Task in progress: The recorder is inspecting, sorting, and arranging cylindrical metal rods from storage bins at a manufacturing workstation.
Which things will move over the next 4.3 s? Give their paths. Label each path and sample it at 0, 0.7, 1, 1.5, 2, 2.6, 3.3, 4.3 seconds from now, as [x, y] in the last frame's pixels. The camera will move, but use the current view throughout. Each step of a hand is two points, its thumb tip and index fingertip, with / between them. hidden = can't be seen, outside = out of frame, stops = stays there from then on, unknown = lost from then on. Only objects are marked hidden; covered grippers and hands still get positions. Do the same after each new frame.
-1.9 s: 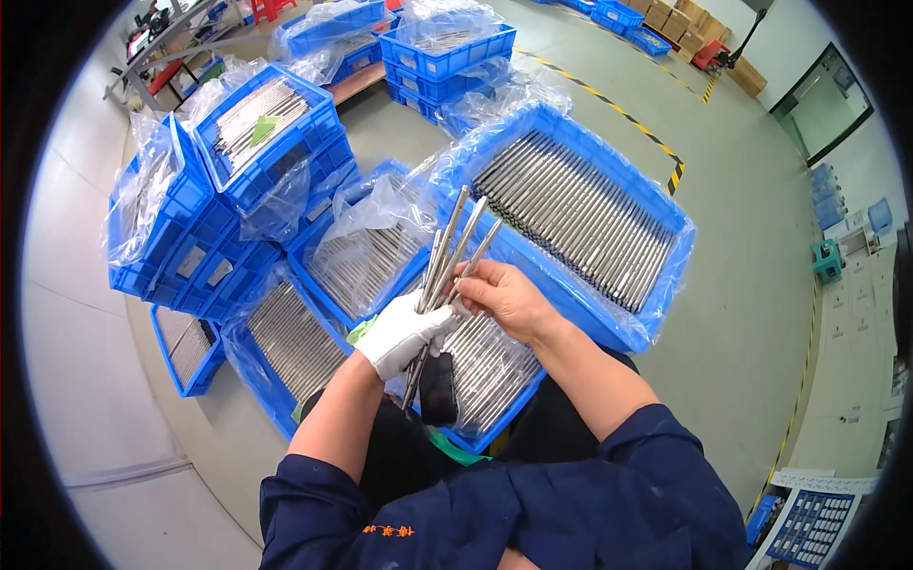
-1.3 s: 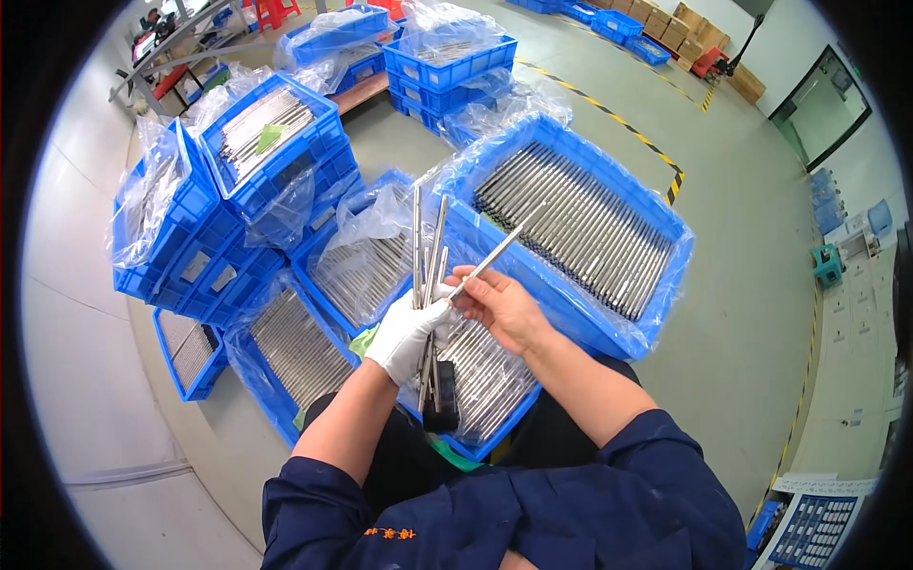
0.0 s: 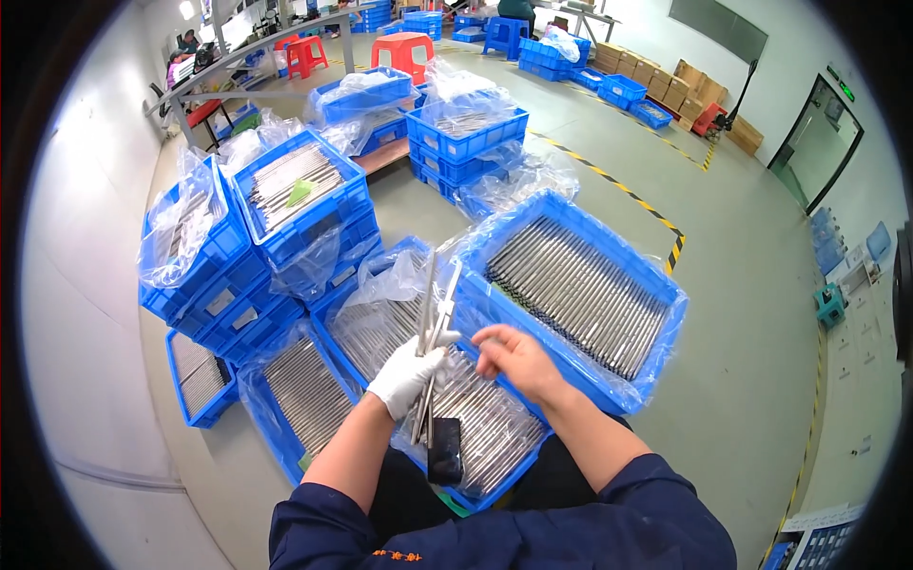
bundle of steel rods: [429, 342] [465, 369] [465, 369] [463, 371] [457, 369] [449, 366] [436, 349] [422, 343]
left hand: [447, 352]/[454, 339] [481, 378]/[486, 385] [482, 379]/[487, 385] [479, 382]/[485, 386] [476, 378]/[479, 382] [471, 371]/[479, 374] [456, 344]/[459, 323] [446, 347]/[443, 324]
right hand: [485, 343]/[473, 340] [520, 308]/[509, 298] [522, 307]/[517, 296] [526, 307]/[511, 298] [511, 317]/[497, 312] [530, 308]/[515, 304] [467, 360]/[455, 376] [453, 382]/[439, 395]

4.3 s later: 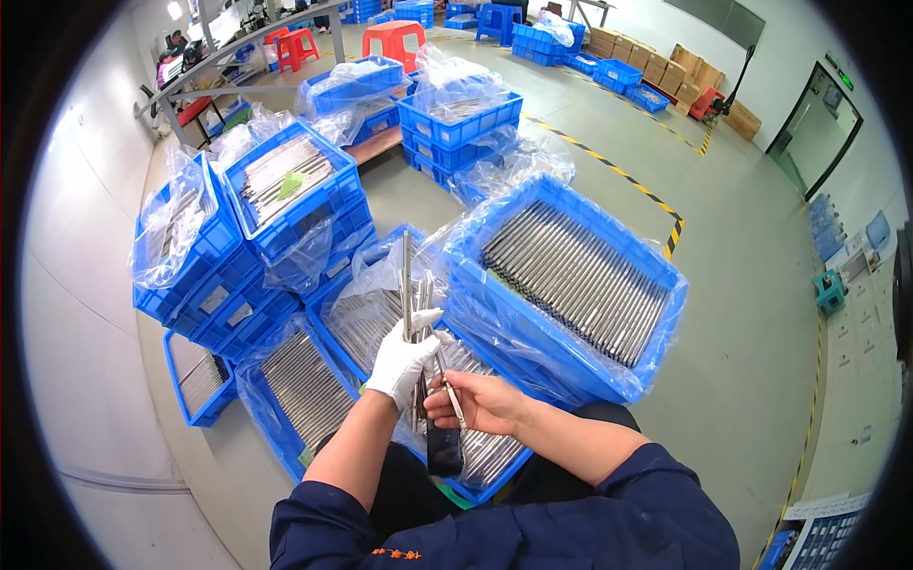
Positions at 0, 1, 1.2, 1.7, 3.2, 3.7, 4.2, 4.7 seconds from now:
bundle of steel rods: [415, 335] [385, 333] [393, 336] [467, 379] [456, 374] [446, 369] [428, 364] [431, 361]
single steel rod: hidden hidden hidden [496, 345] [492, 327] [514, 315] [489, 360] [482, 367]
left hand: [440, 338]/[436, 315] [396, 319]/[395, 296] [406, 324]/[406, 302] [477, 393]/[493, 387] [481, 381]/[492, 374] [477, 375]/[489, 352] [456, 347]/[431, 293] [459, 342]/[464, 334]
right hand: [448, 374]/[434, 387] [435, 433]/[424, 439] [441, 421]/[428, 425] [529, 288]/[512, 277] [491, 329]/[479, 323] [541, 282]/[529, 281] [487, 325]/[472, 339] [476, 338]/[464, 352]

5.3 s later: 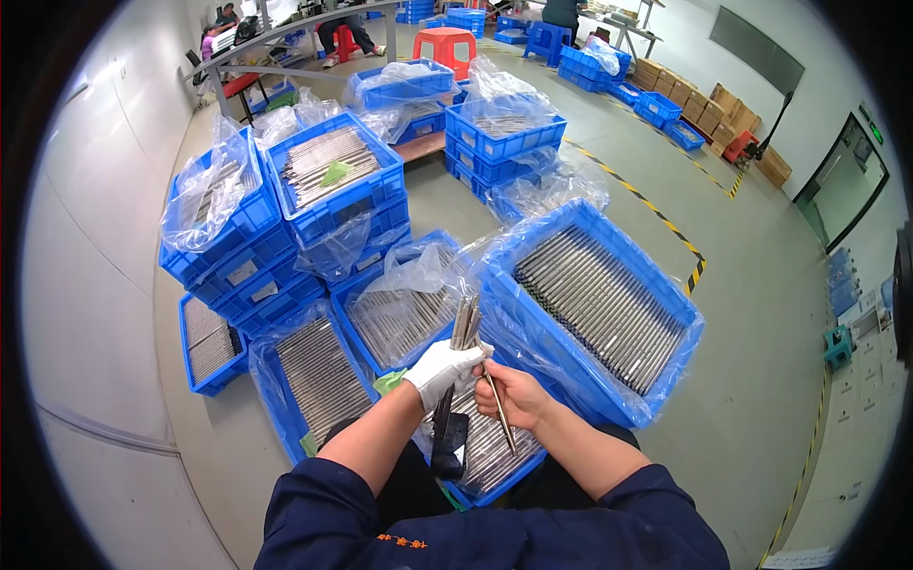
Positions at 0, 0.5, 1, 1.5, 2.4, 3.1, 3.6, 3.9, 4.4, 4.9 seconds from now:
bundle of steel rods: [455, 362] [453, 360] [441, 353] [392, 325] [462, 353] [290, 320] [326, 421] [340, 409] stops
single steel rod: [496, 396] [490, 396] [469, 386] hidden hidden hidden hidden hidden hidden hidden
left hand: [485, 350]/[487, 354] [485, 349]/[482, 355] [462, 329]/[465, 339] [392, 287]/[399, 299] [481, 343]/[479, 341] [318, 334]/[316, 332] [318, 422]/[320, 417] [339, 409]/[340, 399] [345, 411]/[342, 395] [339, 396]/[341, 393]
right hand: [489, 360]/[478, 373] [487, 364]/[474, 375] [473, 382]/[460, 394] [455, 418]/[448, 420] [495, 358]/[479, 357] [529, 320]/[518, 326] [589, 294]/[584, 293] [605, 290]/[596, 290] stops

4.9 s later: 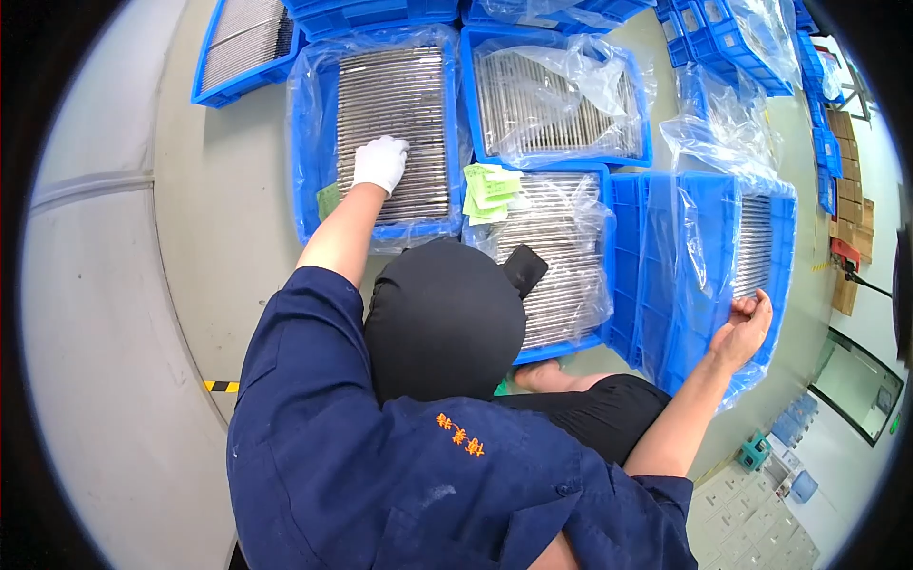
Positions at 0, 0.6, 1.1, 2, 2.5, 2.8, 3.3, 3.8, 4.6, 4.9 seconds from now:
bundle of steel rods: hidden hidden [766, 240] [741, 213] [746, 224] [744, 214] [738, 214] [772, 225] [703, 358] [732, 365]
left hand: [400, 150]/[403, 146] [366, 116]/[348, 113] [736, 243]/[761, 225] [722, 234]/[740, 202] [719, 233]/[743, 208] [723, 226]/[744, 201] [736, 212]/[733, 200] [753, 228]/[746, 217] [640, 326]/[655, 340] [690, 338]/[679, 357]
right hand: [765, 301]/[758, 289] [754, 298]/[741, 285] [697, 338]/[689, 328] [726, 353]/[715, 345] [714, 340]/[699, 327] [710, 334]/[698, 323] [722, 347]/[712, 334] [746, 321]/[736, 306] [728, 344]/[719, 337] [730, 368]/[718, 365]

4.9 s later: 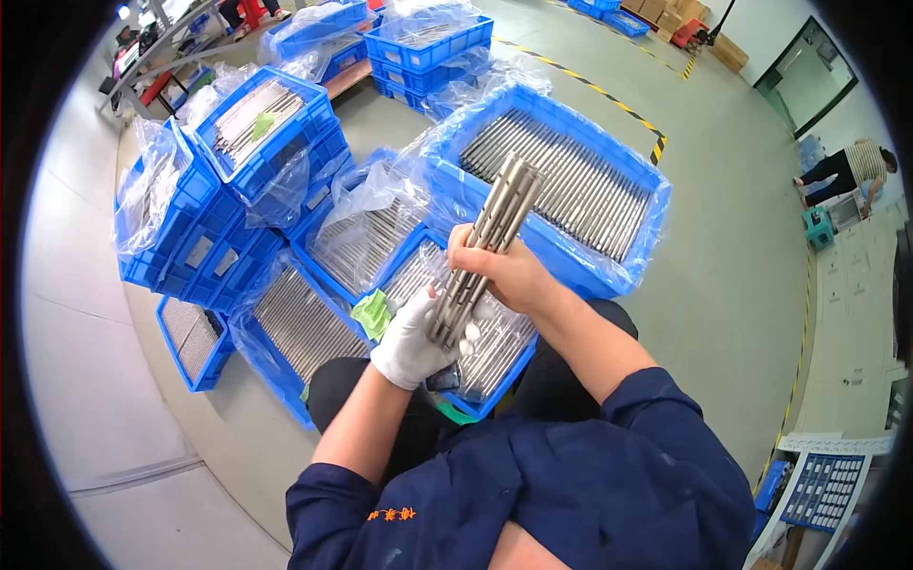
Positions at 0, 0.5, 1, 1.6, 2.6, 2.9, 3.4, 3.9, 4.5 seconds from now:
bundle of steel rods: [484, 249] [413, 237] [421, 235] [419, 238] [406, 233] [403, 233] [406, 232] [384, 230] [415, 237]
left hand: [427, 279]/[474, 288] [438, 262]/[440, 269] [436, 270]/[441, 273] [439, 273]/[443, 273] [429, 259]/[432, 256] [430, 259]/[434, 257] [432, 255]/[442, 259] [408, 260]/[410, 259] [434, 272]/[430, 275]
right hand: [453, 260]/[454, 267] [485, 213]/[466, 208] [522, 170]/[502, 162] [506, 186]/[503, 169] [444, 254]/[438, 246] [445, 252]/[436, 245] [445, 292]/[436, 303] [465, 254]/[458, 259] [473, 223]/[465, 217]

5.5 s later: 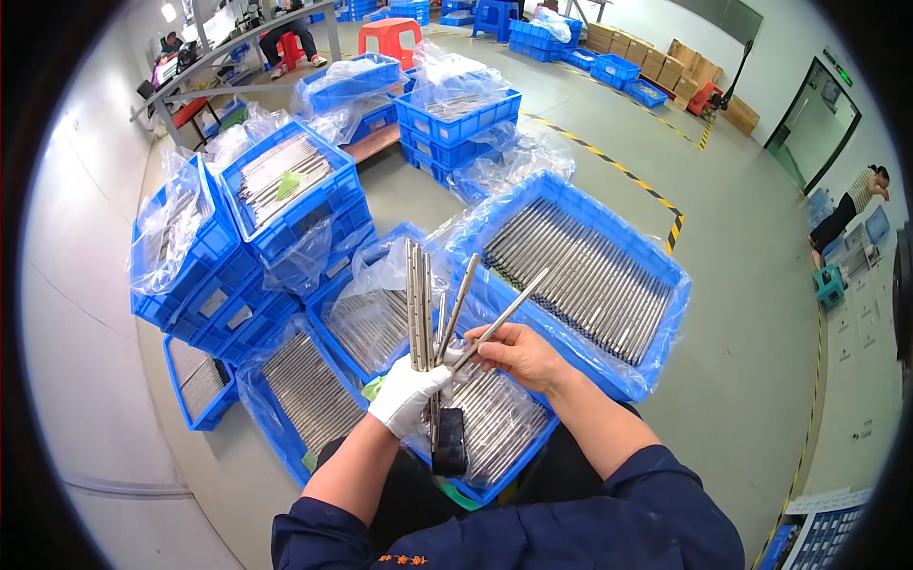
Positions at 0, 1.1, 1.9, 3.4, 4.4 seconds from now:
bundle of steel rods: [425, 342] [394, 323] [448, 356] [428, 342] [434, 351]
single steel rod: hidden hidden [483, 352] [526, 304] hidden
left hand: [454, 369]/[456, 359] [420, 350]/[423, 331] [466, 385]/[474, 379] [454, 356]/[461, 344] [457, 356]/[466, 346]
right hand: [479, 347]/[467, 337] [449, 426]/[437, 425] [526, 306]/[521, 286] [517, 308]/[503, 313] [507, 323]/[494, 319]

